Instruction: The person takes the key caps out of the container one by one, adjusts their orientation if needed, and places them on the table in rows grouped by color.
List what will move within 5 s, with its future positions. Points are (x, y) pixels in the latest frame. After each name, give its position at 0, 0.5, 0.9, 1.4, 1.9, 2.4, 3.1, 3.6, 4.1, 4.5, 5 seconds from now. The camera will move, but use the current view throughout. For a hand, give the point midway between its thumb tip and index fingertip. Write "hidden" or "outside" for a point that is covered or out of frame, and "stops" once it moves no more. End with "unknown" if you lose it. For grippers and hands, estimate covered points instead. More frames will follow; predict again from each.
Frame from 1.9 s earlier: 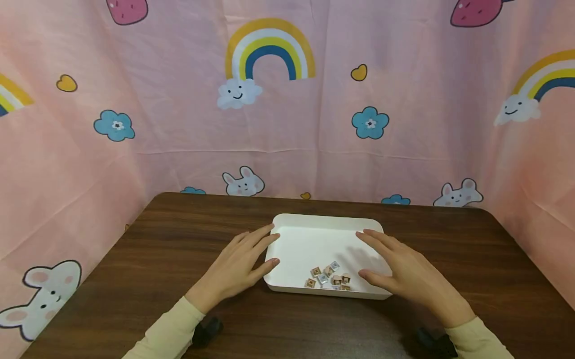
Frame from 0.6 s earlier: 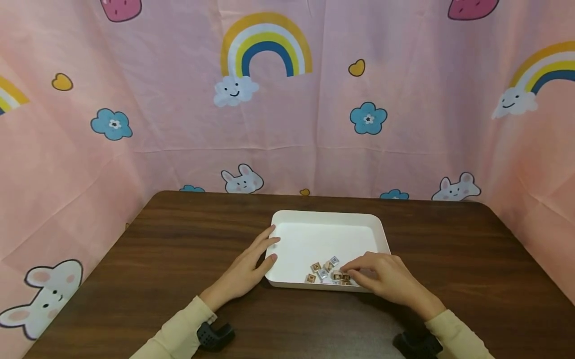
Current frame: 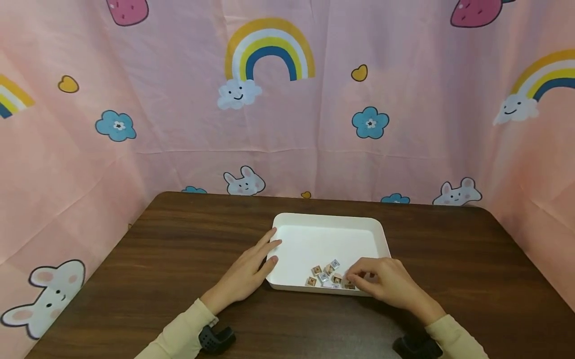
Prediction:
white plastic tray: (329, 253) (329, 253) (329, 253) (330, 244) stops
beige keycap: (348, 279) (351, 278) (348, 267) (351, 252) (351, 248) (308, 289) (286, 295) stops
left hand: (271, 249) (271, 249) (272, 246) (275, 239) (274, 240) (274, 240) (274, 241) (274, 241) (274, 240) (274, 241) (272, 235)
right hand: (338, 278) (340, 279) (341, 269) (342, 254) (340, 252) (300, 289) (277, 295) stops

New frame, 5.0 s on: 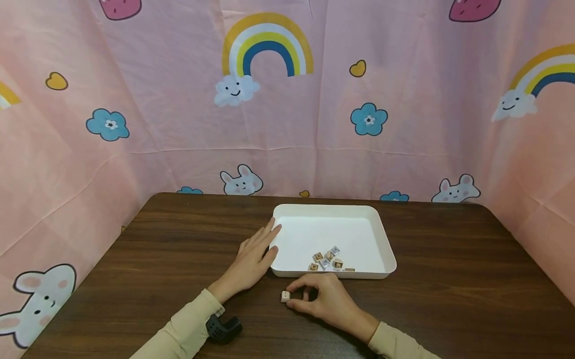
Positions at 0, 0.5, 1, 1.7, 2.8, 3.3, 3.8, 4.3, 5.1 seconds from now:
right hand: (277, 297) (278, 296) (278, 296) (281, 290) (327, 259) (323, 263) (326, 262) (326, 263) (330, 258)

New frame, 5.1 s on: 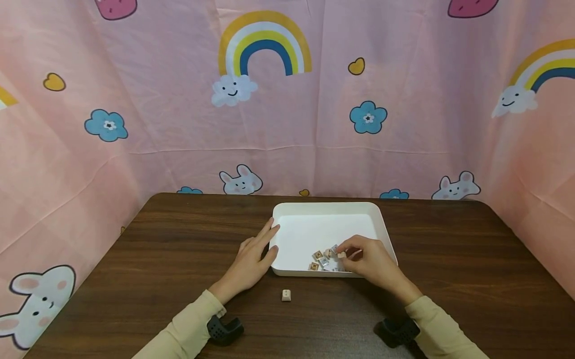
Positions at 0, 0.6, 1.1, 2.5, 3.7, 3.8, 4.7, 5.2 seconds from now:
beige keycap: (341, 254) (340, 253) (339, 254) (332, 249) (320, 265) (318, 268) (307, 288) (304, 292)
right hand: (331, 257) (329, 255) (328, 256) (322, 252) (311, 269) (309, 271) (299, 291) (297, 294)

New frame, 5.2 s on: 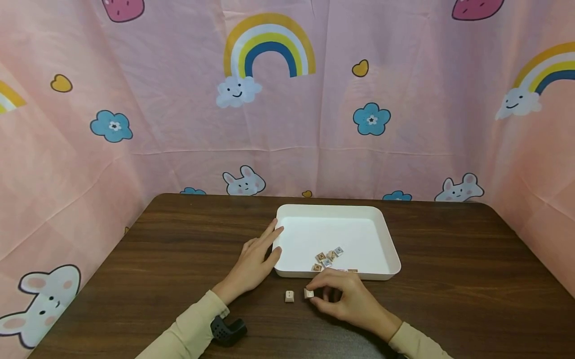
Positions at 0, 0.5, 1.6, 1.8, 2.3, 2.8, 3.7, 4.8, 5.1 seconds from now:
right hand: (300, 295) (298, 297) (297, 297) (297, 297) (296, 295) (314, 268) (314, 252) (314, 262) (314, 260)

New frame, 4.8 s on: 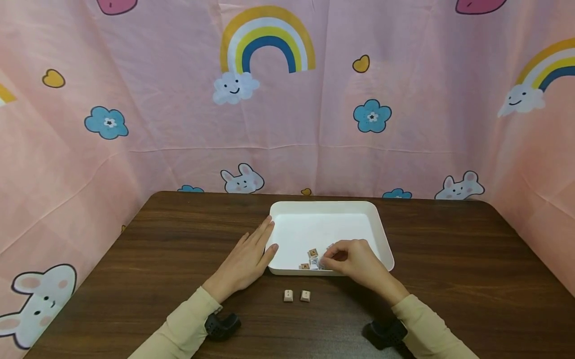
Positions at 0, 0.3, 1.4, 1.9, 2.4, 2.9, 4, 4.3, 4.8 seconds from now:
beige keycap: (323, 260) (322, 261) (326, 258) (329, 261) (332, 274) (326, 285) (322, 294) stops
right hand: (313, 262) (313, 259) (318, 254) (320, 263) (323, 278) (316, 287) (311, 295) stops

